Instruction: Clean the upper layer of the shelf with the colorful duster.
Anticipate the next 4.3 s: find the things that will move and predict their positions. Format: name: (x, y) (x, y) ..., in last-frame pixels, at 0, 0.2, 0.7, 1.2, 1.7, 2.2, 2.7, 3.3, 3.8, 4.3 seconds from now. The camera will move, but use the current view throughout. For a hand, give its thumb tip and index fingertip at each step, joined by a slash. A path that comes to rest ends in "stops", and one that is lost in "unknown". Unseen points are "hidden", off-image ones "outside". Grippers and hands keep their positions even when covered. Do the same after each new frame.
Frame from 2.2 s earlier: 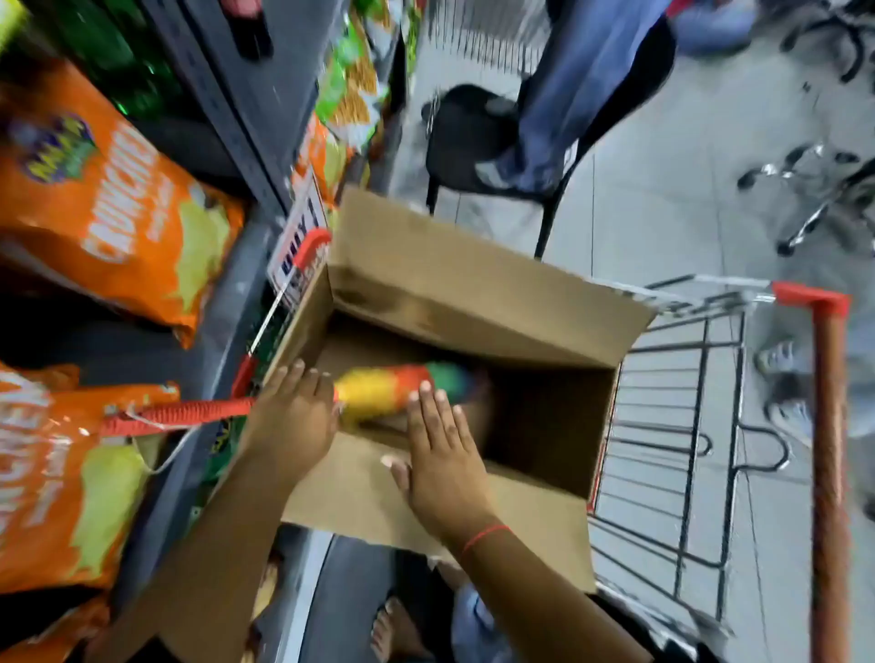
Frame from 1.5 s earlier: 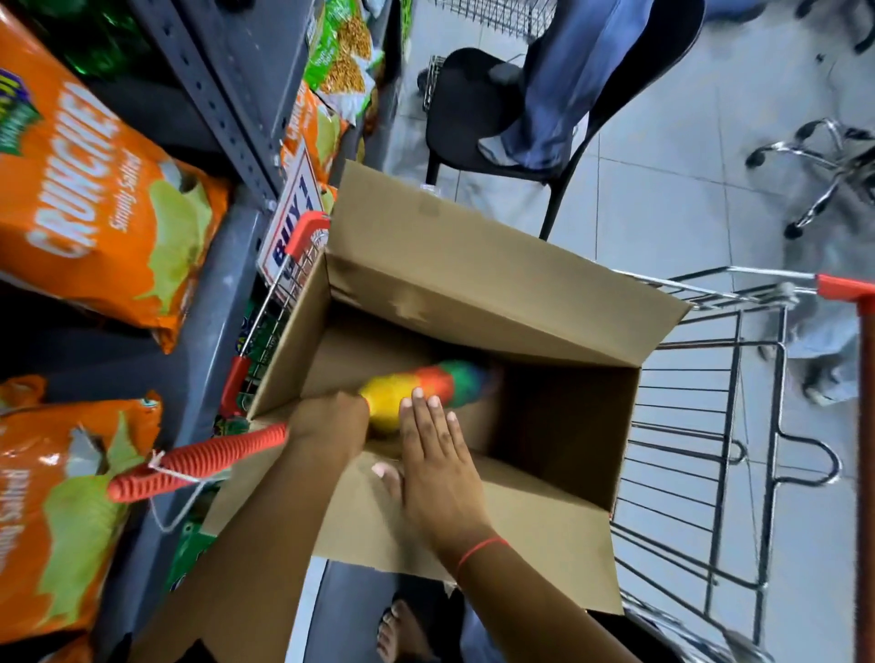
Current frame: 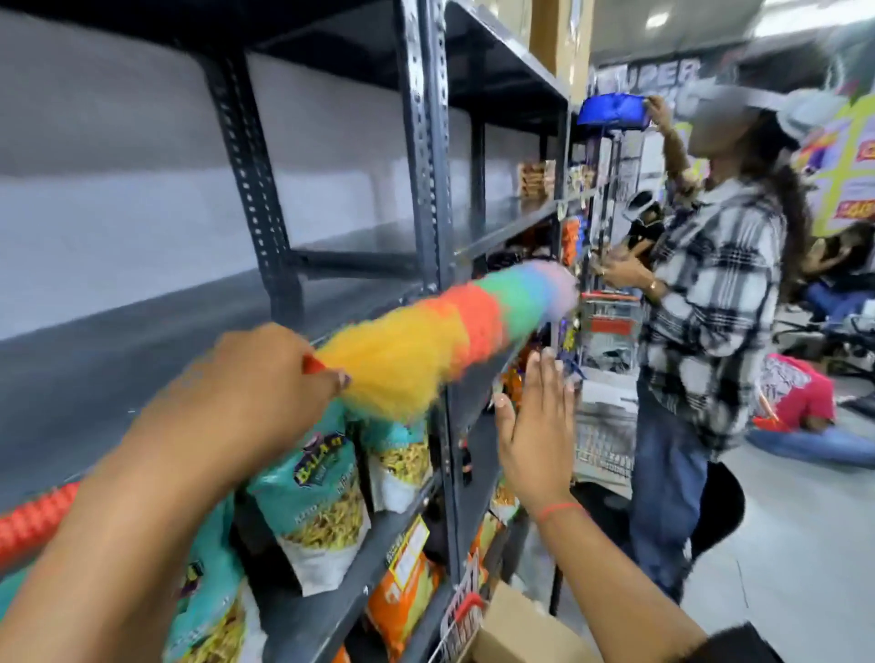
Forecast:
rainbow feather duster with red handle: (383, 362) (243, 308) outside outside outside (29, 384) outside outside hidden hidden
left hand: (350, 367)/(305, 400) (190, 317)/(141, 339) outside outside outside outside outside unknown
right hand: (498, 389)/(532, 353) (409, 345)/(441, 298) (189, 294)/(252, 236) (147, 339)/(188, 260) (111, 329)/(184, 254) (87, 344)/(164, 256) outside/(59, 342) outside unknown

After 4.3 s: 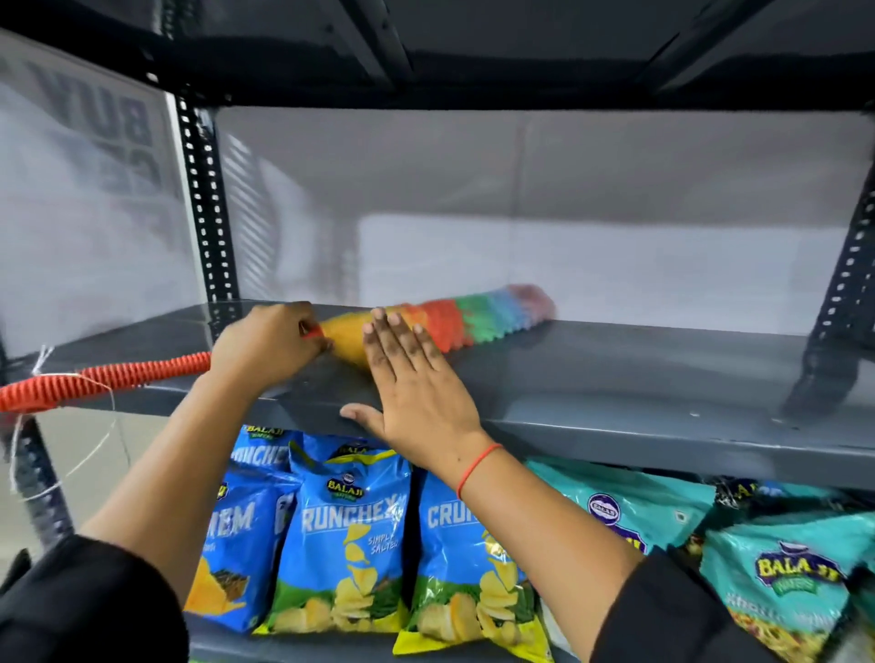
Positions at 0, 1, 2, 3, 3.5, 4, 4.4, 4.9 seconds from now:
rainbow feather duster with red handle: (346, 336) (214, 368) (124, 360) (18, 378) outside (28, 367) (166, 357) (277, 372)
left hand: (329, 339)/(315, 336) (183, 380)/(157, 380) (79, 374)/(63, 365) outside outside outside (128, 354)/(97, 360) (238, 372)/(218, 370)
right hand: (344, 401)/(372, 314) (233, 407)/(243, 322) (139, 402)/(161, 312) (133, 404)/(159, 317) (128, 399)/(155, 309) (151, 380)/(172, 293) (215, 381)/(240, 298) (361, 413)/(392, 345)

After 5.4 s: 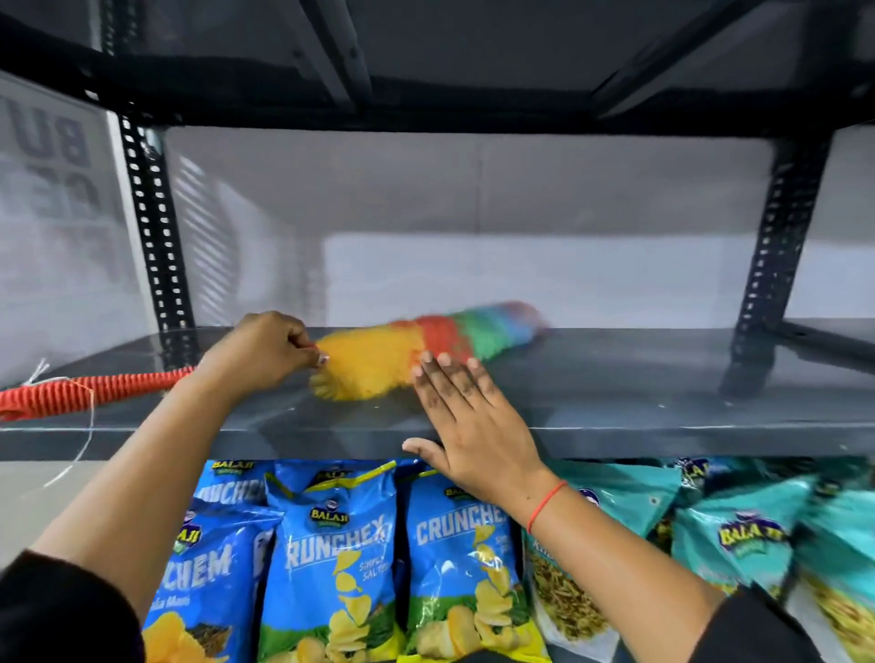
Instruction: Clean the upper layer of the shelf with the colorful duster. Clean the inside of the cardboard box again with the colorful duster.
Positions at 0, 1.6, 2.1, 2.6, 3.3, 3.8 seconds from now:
rainbow feather duster with red handle: (360, 360) (637, 341) (692, 347) (756, 543) outside outside
left hand: (328, 361)/(309, 364) (597, 345)/(584, 344) (653, 346)/(638, 343) (671, 503)/(683, 470) outside outside
right hand: (407, 432)/(428, 366) (610, 444)/(639, 377) (742, 435)/(788, 378) outside outside outside

